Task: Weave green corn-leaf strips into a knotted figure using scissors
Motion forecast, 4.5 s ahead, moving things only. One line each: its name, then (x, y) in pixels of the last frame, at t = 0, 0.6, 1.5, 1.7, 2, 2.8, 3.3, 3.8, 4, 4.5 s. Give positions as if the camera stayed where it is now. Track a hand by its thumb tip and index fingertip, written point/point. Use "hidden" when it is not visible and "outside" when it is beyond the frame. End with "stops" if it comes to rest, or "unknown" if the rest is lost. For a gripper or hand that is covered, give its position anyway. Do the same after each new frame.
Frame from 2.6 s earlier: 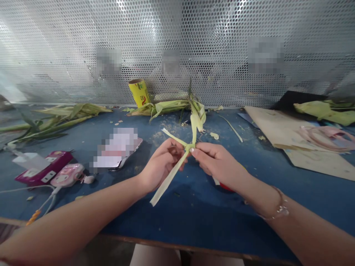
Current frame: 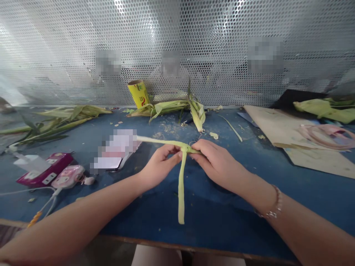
knotted green corn-leaf strips: (185, 149) (180, 153) (187, 153) (188, 154) (194, 159) (186, 155) (185, 157) (183, 157) (186, 159) (182, 153)
left hand: (185, 153)/(186, 156) (173, 142)/(175, 152) (188, 154)/(184, 150) (189, 154)/(185, 151) (193, 159)/(190, 156) (182, 151)/(183, 158) (180, 149)/(181, 154) (180, 145)/(176, 154) (180, 149)/(177, 159) (178, 140)/(173, 150)
right hand: (191, 155)/(190, 159) (191, 161)/(189, 168) (196, 158)/(189, 149) (197, 154)/(185, 147) (196, 152)/(191, 155) (189, 144)/(191, 160) (189, 152)/(191, 158) (188, 148)/(191, 154) stops

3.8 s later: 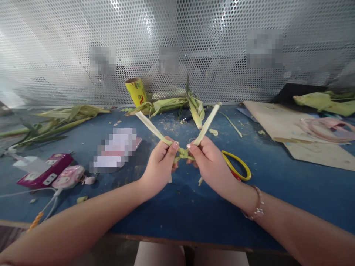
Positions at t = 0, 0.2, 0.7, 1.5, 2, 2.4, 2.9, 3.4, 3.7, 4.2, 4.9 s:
knotted green corn-leaf strips: (183, 154) (186, 156) (182, 150) (186, 150) (186, 149) (188, 151) (186, 147) (186, 147) (187, 149) (191, 150) (191, 149)
left hand: (179, 142)/(176, 151) (180, 146)/(177, 156) (177, 138)/(173, 147) (177, 142)/(175, 151) (178, 140)/(173, 148) (181, 145)/(177, 154) (177, 140)/(173, 148) (178, 138)/(172, 146) (177, 141)/(173, 150) (182, 148)/(178, 158) (190, 152)/(189, 161)
right hand: (188, 144)/(191, 151) (188, 143)/(192, 150) (188, 142)/(192, 148) (192, 137)/(196, 145) (193, 136)/(195, 145) (194, 135)/(198, 143) (196, 136)/(198, 144) stops

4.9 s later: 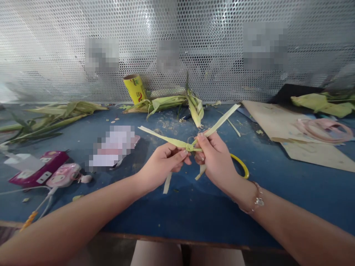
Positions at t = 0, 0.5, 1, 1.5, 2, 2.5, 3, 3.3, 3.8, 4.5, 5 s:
knotted green corn-leaf strips: (190, 148) (188, 149) (186, 152) (178, 148) (181, 149) (185, 141) (179, 141) (179, 143) (191, 137) (183, 146) (177, 151)
left hand: (190, 151)/(188, 160) (190, 151)/(184, 158) (183, 144)/(181, 151) (175, 140)/(174, 149) (176, 139)/(175, 147) (182, 145)/(175, 131) (173, 138)/(172, 140) (176, 142)/(171, 145) (183, 158)/(188, 150) (164, 131)/(167, 136) (166, 136)/(170, 138)
right hand: (198, 134)/(198, 142) (195, 136)/(196, 145) (193, 137)/(195, 145) (188, 140)/(190, 148) (190, 141)/(191, 149) (188, 140)/(189, 144) (187, 146)/(194, 137) (187, 156)/(185, 132) (188, 145)/(185, 136) (188, 147)/(183, 137) (179, 171)/(165, 169)

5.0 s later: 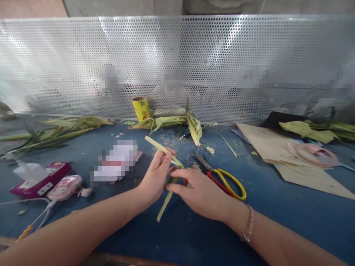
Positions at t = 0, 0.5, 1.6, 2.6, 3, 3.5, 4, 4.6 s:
left hand: (170, 153)/(173, 155) (179, 157)/(182, 164) (179, 167)/(184, 159) (185, 163)/(179, 166) (178, 155)/(173, 162) (173, 156)/(172, 163) (181, 159)/(177, 168) (186, 173)/(181, 178)
right hand: (180, 188)/(167, 185) (182, 184)/(175, 186) (193, 173)/(189, 153) (190, 170)/(188, 158) (188, 174)/(179, 167) (183, 181)/(172, 177) (187, 169)/(183, 171) (185, 167)/(188, 171)

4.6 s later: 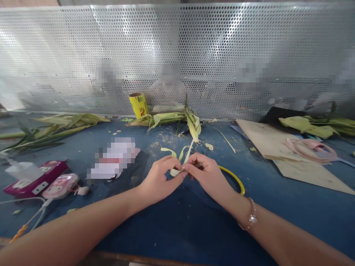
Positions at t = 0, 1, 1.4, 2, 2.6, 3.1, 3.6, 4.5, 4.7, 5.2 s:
knotted green corn-leaf strips: (179, 168) (179, 164) (178, 165) (181, 171) (181, 170) (178, 170) (177, 173) (183, 175) (183, 174) (181, 172)
left hand: (184, 170)/(179, 175) (182, 164)/(176, 174) (181, 168)/(174, 176) (182, 174)/(175, 179) (183, 182)/(184, 181) (179, 164)/(179, 175) (175, 173)/(172, 178) (180, 165)/(176, 174) stops
right hand: (183, 164)/(186, 168) (200, 151)/(193, 153) (192, 173)/(188, 161) (192, 169)/(187, 171) (189, 167)/(185, 172) (183, 169)/(183, 174) (187, 159)/(183, 163) (199, 157)/(192, 150) (199, 164)/(183, 151) (184, 167)/(178, 158)

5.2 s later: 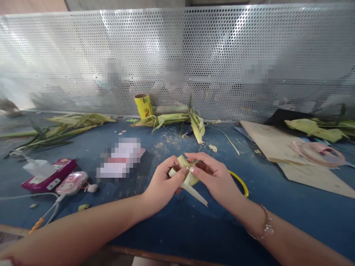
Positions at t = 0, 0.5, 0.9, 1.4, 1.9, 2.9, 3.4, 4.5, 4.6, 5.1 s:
knotted green corn-leaf strips: (187, 173) (187, 171) (189, 168) (190, 166) (192, 165) (192, 161) (192, 160) (195, 169) (195, 169) (187, 167)
left hand: (188, 167)/(182, 175) (181, 163)/(183, 165) (181, 169)/(183, 162) (185, 166)/(180, 165) (188, 165)/(186, 166) (186, 161)/(183, 166) (185, 159)/(181, 163) (187, 167)/(185, 170) (187, 166)/(185, 170) (174, 156)/(175, 163)
right hand: (190, 168)/(184, 159) (190, 164)/(187, 158) (194, 160)/(194, 156) (196, 160)/(196, 158) (196, 158)/(196, 157) (194, 164)/(197, 150) unknown

